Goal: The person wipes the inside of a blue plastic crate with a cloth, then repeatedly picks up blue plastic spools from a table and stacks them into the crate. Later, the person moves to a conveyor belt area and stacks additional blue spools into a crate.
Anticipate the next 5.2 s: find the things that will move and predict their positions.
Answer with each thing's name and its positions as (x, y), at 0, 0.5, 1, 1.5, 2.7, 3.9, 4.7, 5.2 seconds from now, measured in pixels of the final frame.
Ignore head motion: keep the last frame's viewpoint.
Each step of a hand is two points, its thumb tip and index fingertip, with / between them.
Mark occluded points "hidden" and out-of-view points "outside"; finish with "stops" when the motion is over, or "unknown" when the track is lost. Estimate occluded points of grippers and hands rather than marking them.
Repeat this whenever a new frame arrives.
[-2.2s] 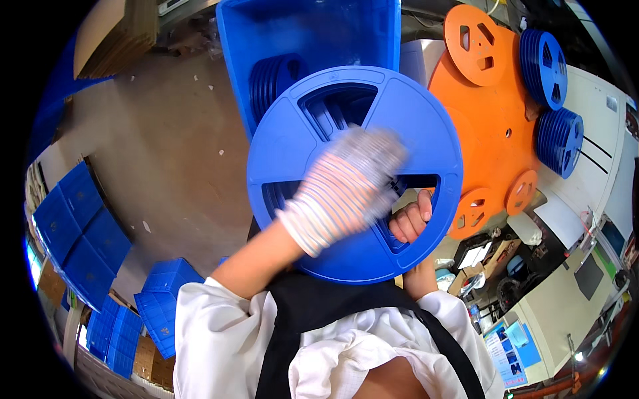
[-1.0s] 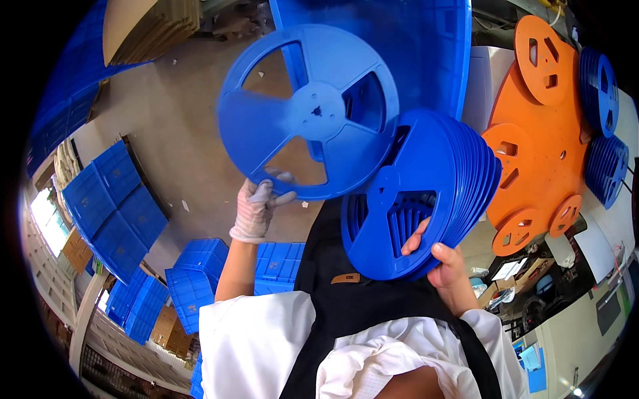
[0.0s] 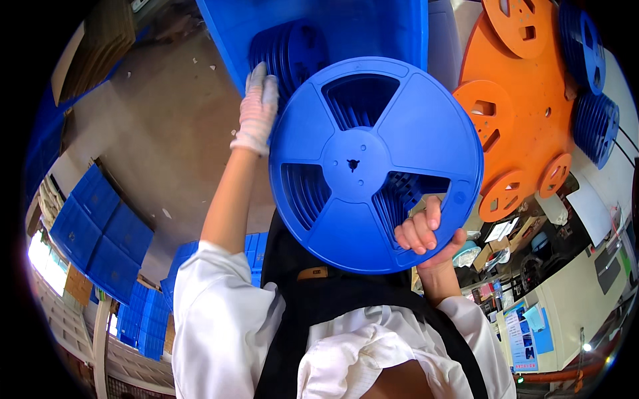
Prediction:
stack of blue spools: (374, 166) (364, 184) (392, 175) (403, 182) (395, 166) (407, 186) (387, 171) (387, 169)
blue plastic spool: (369, 165) (357, 190) (300, 155) (277, 72) (318, 55) hidden hidden hidden
blue plastic spool: hidden hidden hidden hidden (393, 165) (312, 71) (324, 55) (324, 55)
left hand: (286, 80)/(276, 67) (304, 178)/(305, 139) (249, 217)/(248, 198) (249, 130)/(255, 123) (300, 168)/(303, 133) (291, 101)/(297, 100) (399, 207)/(419, 162) (309, 237)/(323, 202)
right hand: (469, 234)/(436, 225) (473, 237)/(442, 236) (466, 205)/(403, 164) (441, 253)/(416, 230) (493, 229)/(465, 227) (438, 244)/(416, 231) (477, 242)/(455, 243) (497, 211)/(470, 214)

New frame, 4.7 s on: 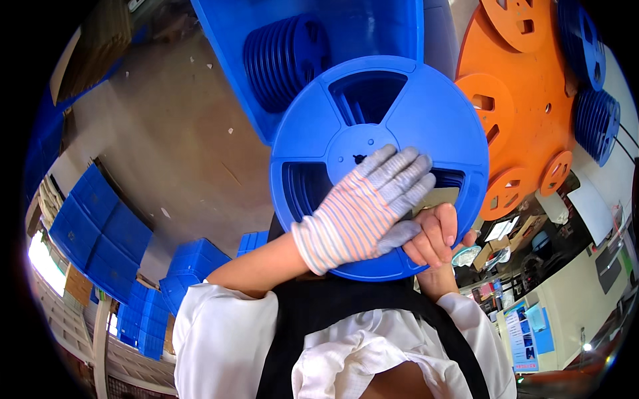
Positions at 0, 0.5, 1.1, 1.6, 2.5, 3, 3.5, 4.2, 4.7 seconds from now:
stack of blue spools: (377, 168) (376, 166) (404, 178) (399, 172) (392, 153) (418, 164) (411, 166) (395, 151) (393, 145)
blue plastic spool: (374, 165) (371, 163) (279, 103) (309, 63) (325, 40) (325, 40) hidden hidden hidden
blue plastic spool: hidden hidden hidden hidden (391, 147) (368, 152) (294, 82) (328, 35) (328, 35)
left hand: (391, 206)/(411, 157) (299, 239)/(312, 202) (228, 163)/(239, 160) (293, 77)/(287, 79) (358, 233)/(378, 188) (271, 203)/(282, 181) (262, 134)/(264, 121) (351, 122)/(351, 85) (322, 213)/(337, 175)
right hand: (476, 242)/(452, 243) (496, 208)/(467, 212) (449, 230)/(409, 204) (449, 226)/(421, 218) (496, 209)/(464, 216) (484, 161)/(418, 114) (425, 216)/(411, 185) (490, 207)/(458, 211) (507, 197)/(475, 203)

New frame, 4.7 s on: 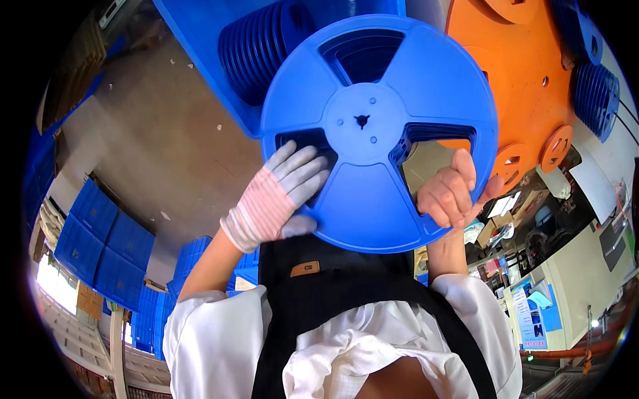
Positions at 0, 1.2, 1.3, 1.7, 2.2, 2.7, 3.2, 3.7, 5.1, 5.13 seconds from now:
stack of blue spools: (377, 133) (401, 148) (401, 143) (373, 143) (378, 132) (420, 133) (404, 136) (390, 120) (428, 124) (429, 122)
blue plastic spool: (374, 130) (302, 49) (297, 46) (305, 23) (305, 23) hidden hidden hidden hidden hidden
blue plastic spool: hidden hidden hidden (373, 139) (375, 125) (296, 102) (307, 52) (315, 15) hidden hidden
blue plastic spool: hidden hidden hidden hidden hidden hidden hidden (390, 114) (303, 55) (305, 52)
left hand: (309, 208)/(321, 168) (287, 70)/(291, 69) (286, 68)/(284, 68) (387, 161)/(391, 116) (313, 214)/(321, 175) (256, 189)/(262, 176) (287, 91)/(291, 87) (325, 93)/(315, 66) (281, 107)/(284, 101) (287, 99)/(290, 94)
right hand: (506, 185)/(471, 192) (447, 199)/(416, 175) (462, 197)/(424, 180) (489, 181)/(455, 189) (506, 155)/(475, 158) (461, 159)/(395, 120) (422, 187)/(409, 157) (490, 172)/(456, 155) (456, 175)/(438, 142) (458, 176)/(439, 142)

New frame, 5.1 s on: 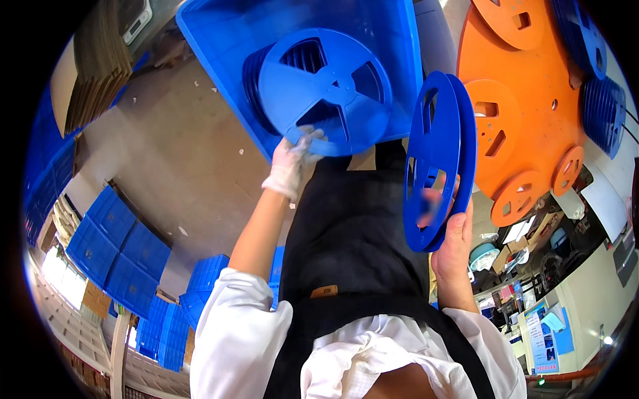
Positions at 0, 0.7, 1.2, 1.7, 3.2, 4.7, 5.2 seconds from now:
stack of blue spools: (582, 37) (582, 37) (582, 37) (582, 37) hidden hidden (515, 234)
blue plastic spool: (326, 91) (342, 42) hidden hidden hidden hidden hidden
blue plastic spool: (439, 162) (392, 146) (405, 128) (343, 89) hidden hidden hidden
blue plastic spool: hidden hidden hidden hidden hidden (578, 92) (433, 150)
left hand: (310, 134)/(312, 128) (381, 138)/(374, 98) (364, 214)/(377, 177) (306, 151)/(309, 143) (553, 72)/(551, 63) (422, 144)/(450, 129) (454, 155)/(455, 86)
right hand: (464, 212)/(449, 179) (485, 184)/(463, 195) (497, 151)/(485, 158) (513, 157)/(467, 115) unknown

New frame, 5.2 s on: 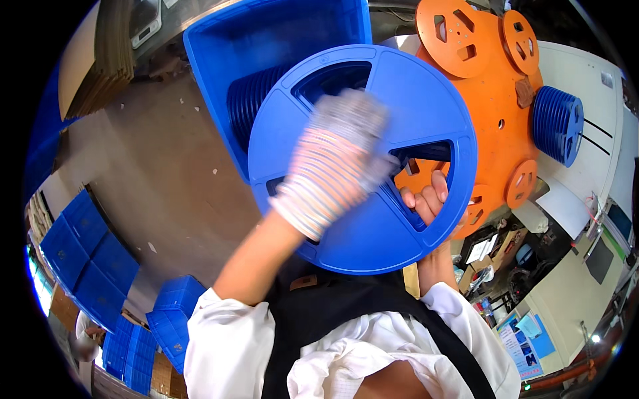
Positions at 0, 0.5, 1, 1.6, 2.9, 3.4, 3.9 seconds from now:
stack of blue spools: (362, 160) (359, 154) (360, 149) (321, 152) (352, 167) (333, 172) (341, 183)
blue plastic spool: (362, 158) (361, 150) (360, 135) (234, 149) (306, 96) hidden hidden
blue plastic spool: hidden hidden hidden hidden (341, 191) (350, 172) (362, 166)
left hand: (373, 156)/(371, 108) (341, 194)/(347, 149) (294, 210)/(307, 188) (219, 225)/(218, 214) (284, 128)/(280, 123) (328, 179)/(322, 147) (292, 229)/(302, 214)
right hand: (455, 203)/(449, 197) (456, 190)/(449, 178) (468, 161)/(444, 151) (401, 185)/(378, 190) (422, 223)/(386, 233) (451, 189)/(417, 207) (449, 158)/(404, 168)

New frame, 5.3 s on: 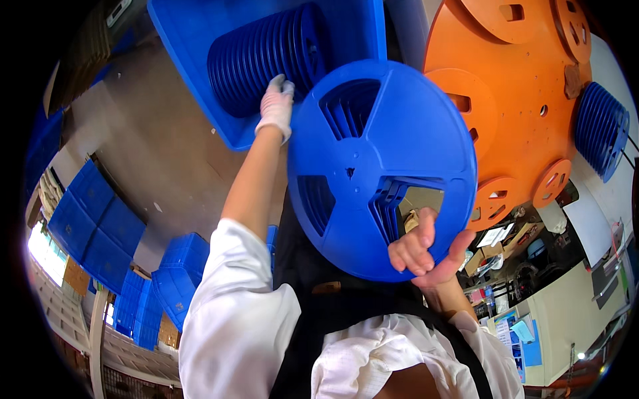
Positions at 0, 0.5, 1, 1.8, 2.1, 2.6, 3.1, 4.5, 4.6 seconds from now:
stack of blue spools: (381, 172) (379, 160) (359, 158) (359, 200) (361, 194) (360, 166) (366, 158) (367, 194) (369, 193)
blue plastic spool: (371, 172) (376, 156) (343, 154) (268, 82) (310, 46) (307, 40) hidden hidden hidden
blue plastic spool: hidden hidden hidden hidden hidden (357, 164) (361, 153) (326, 30) (325, 33)
left hand: (290, 81)/(281, 76) (362, 210)/(370, 160) (283, 213)/(298, 196) (248, 147)/(257, 138) (309, 72)/(309, 68) (354, 143)/(342, 101) (317, 243)/(324, 196) (288, 84)/(294, 78) (285, 84)/(292, 77)
right hand: (480, 232)/(429, 242) (505, 208)/(464, 223) (497, 175)/(433, 191) (419, 238)/(379, 230) (417, 240)/(378, 232) (473, 205)/(434, 218) (492, 182)/(458, 192) (412, 234)/(380, 222) (413, 238)/(381, 222)

